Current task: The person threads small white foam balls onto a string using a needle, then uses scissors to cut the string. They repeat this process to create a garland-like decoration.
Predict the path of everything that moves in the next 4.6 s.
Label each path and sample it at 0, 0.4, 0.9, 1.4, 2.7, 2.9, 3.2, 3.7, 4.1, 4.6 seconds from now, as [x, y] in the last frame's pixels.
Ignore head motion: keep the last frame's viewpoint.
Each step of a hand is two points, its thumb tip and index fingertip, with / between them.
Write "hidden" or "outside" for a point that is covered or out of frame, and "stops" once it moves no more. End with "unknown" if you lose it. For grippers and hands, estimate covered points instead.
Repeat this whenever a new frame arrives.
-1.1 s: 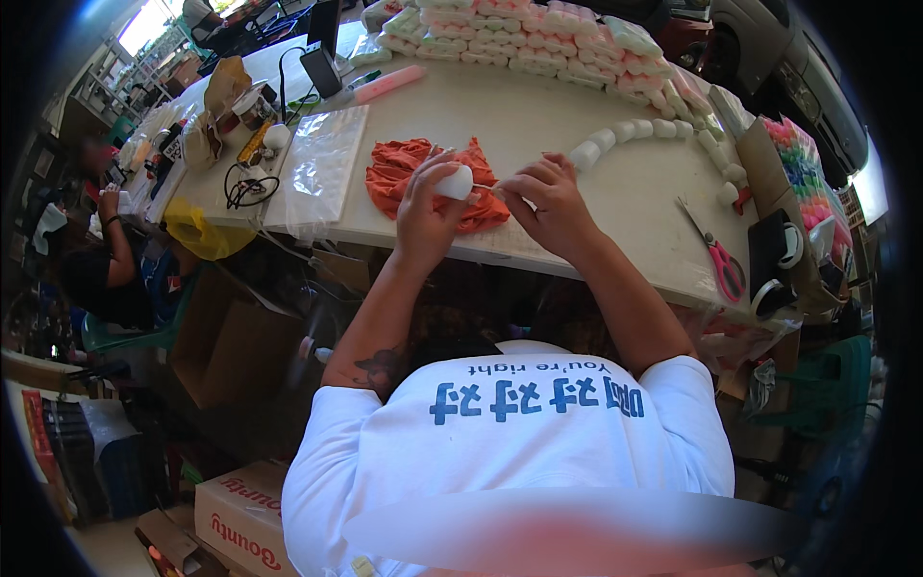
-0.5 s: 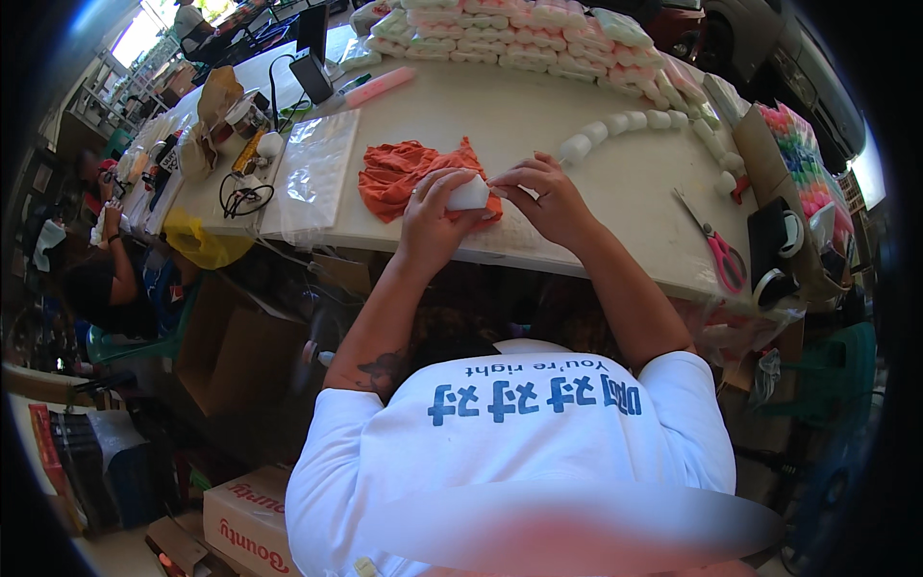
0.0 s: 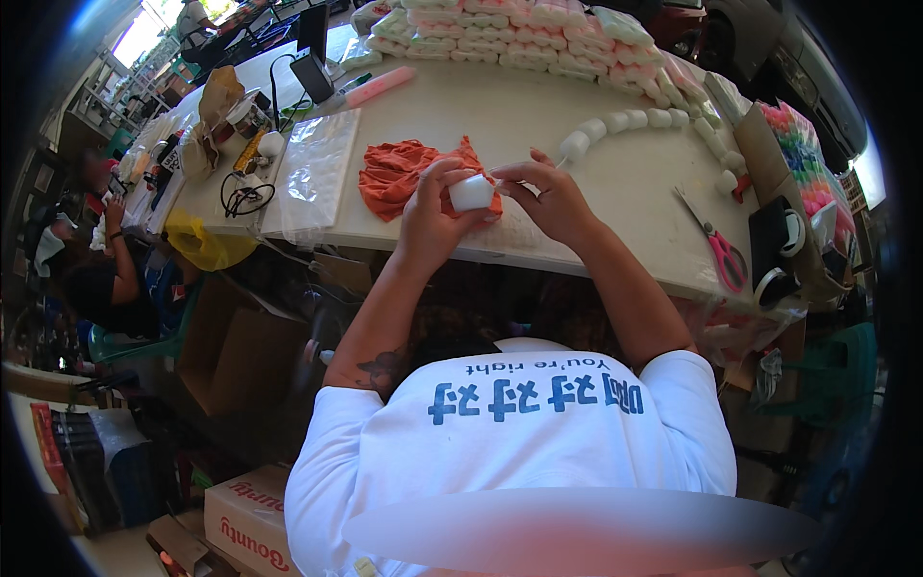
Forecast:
white foam ball: [470, 192] [409, 171] [433, 174] [438, 172] [431, 168] [434, 167] [458, 171] [486, 181] [506, 190] [541, 199]
left hand: [487, 212]/[455, 163] [402, 166]/[406, 156] [403, 164]/[436, 162] [408, 163]/[440, 159] [399, 166]/[438, 154] [403, 165]/[440, 152] [443, 170]/[454, 156] [505, 197]/[475, 151] [519, 207]/[512, 163] [547, 217]/[545, 174]
right hand: [504, 187]/[497, 181] [524, 168]/[527, 164] [511, 185]/[517, 182] [506, 191]/[512, 187] [510, 184]/[517, 181] [509, 185]/[516, 182] [503, 188]/[509, 185] [515, 191]/[519, 175] [582, 212]/[584, 188] [708, 208]/[712, 195]

